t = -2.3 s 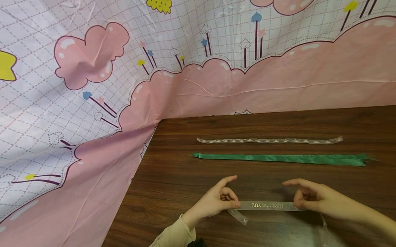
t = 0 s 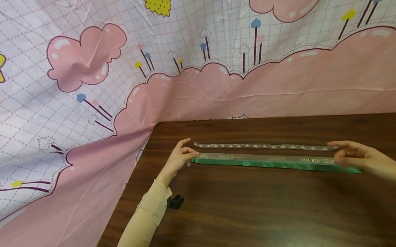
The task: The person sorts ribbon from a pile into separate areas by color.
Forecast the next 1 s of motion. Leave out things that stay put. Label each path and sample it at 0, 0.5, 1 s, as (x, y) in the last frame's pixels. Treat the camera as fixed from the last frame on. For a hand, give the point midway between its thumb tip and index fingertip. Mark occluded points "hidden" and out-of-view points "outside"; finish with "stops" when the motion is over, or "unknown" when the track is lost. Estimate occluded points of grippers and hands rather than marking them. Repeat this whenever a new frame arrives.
sheer ribbon printed with JUST FOR YOU: (267, 158) (267, 149) (267, 146)
left hand: (197, 144) (197, 139) (203, 135)
right hand: (333, 150) (338, 140) (328, 134)

